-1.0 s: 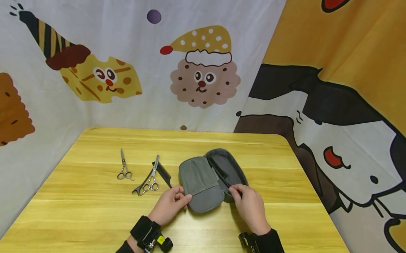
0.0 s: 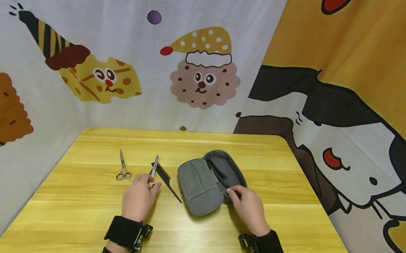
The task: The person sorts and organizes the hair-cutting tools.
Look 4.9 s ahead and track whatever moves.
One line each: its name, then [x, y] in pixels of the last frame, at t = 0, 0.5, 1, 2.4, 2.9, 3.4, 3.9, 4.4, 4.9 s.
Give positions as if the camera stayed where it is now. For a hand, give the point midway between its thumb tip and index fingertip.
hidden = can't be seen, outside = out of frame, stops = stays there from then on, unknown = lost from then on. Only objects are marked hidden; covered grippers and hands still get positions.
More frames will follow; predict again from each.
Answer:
black hair clip: [151, 173] [144, 183] [135, 181] [201, 200] [196, 208] [191, 206] [190, 205] [222, 179] [220, 182]
left hand: [158, 184] [139, 191] [132, 191] [202, 215] [201, 213] [202, 214] [201, 213] [194, 206] [193, 205]
right hand: [230, 192] [230, 192] [231, 193] [228, 192] [203, 218] [203, 215] [205, 212] [232, 190] [230, 193]

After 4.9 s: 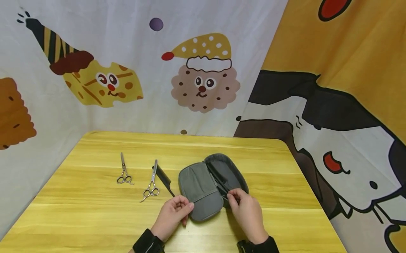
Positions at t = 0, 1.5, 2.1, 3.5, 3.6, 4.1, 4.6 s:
black tail comb: [166, 183] [166, 183] [166, 183] [164, 182] [164, 183] [176, 184] [177, 188]
left hand: [193, 208] [192, 202] [176, 199] [180, 211] [178, 210] [167, 201] [164, 202]

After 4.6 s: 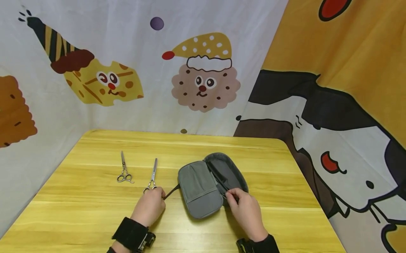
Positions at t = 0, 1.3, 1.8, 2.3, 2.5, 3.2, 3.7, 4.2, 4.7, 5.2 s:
black tail comb: [177, 187] [172, 174] [173, 174] [176, 174] [178, 171] [193, 166] [204, 171] [209, 175] [227, 187] [230, 192]
left hand: [164, 200] [164, 198] [164, 199] [166, 199] [167, 197] [184, 202] [193, 207] [195, 209] [202, 217] [203, 219]
right hand: [229, 196] [229, 196] [228, 196] [228, 196] [228, 196] [228, 195] [227, 195] [222, 197] [221, 201] [220, 202]

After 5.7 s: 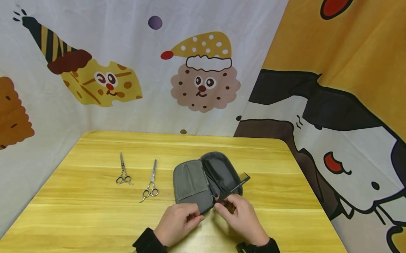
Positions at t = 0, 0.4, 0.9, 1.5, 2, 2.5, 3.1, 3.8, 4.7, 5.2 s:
black tail comb: [230, 192] [229, 191] [229, 192] [231, 189] [232, 185] [232, 182] [235, 180] [235, 179] [225, 177] [220, 182]
left hand: [203, 222] [202, 222] [204, 222] [186, 193] stops
right hand: [219, 204] [220, 205] [223, 204] [227, 202] [229, 195] [231, 189] [230, 190] [231, 189] [228, 190] [227, 191]

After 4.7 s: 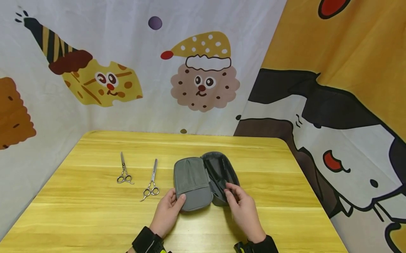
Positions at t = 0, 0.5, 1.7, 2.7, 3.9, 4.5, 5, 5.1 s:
left hand: [187, 192] [187, 192] [187, 192] [187, 192] [188, 193] [186, 192] [182, 187] [183, 186]
right hand: [228, 189] [227, 190] [242, 190] [238, 193] [228, 199] stops

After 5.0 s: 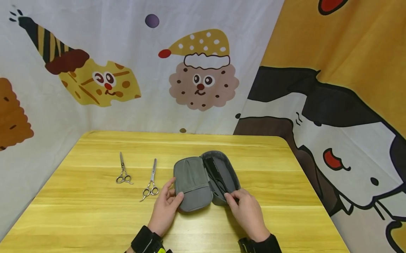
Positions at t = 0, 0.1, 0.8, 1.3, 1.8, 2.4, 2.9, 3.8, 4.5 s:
silver thinning scissors: [152, 179] [152, 179] [152, 179] [152, 179] [153, 176] [158, 172] [196, 179] [216, 185] [214, 194]
left hand: [181, 186] [183, 186] [184, 184] [176, 182] [155, 188] [162, 186] [205, 190] [179, 183] [187, 192]
right hand: [229, 200] [229, 200] [229, 199] [229, 200] [229, 200] [228, 199] [214, 205] [235, 188] [232, 188]

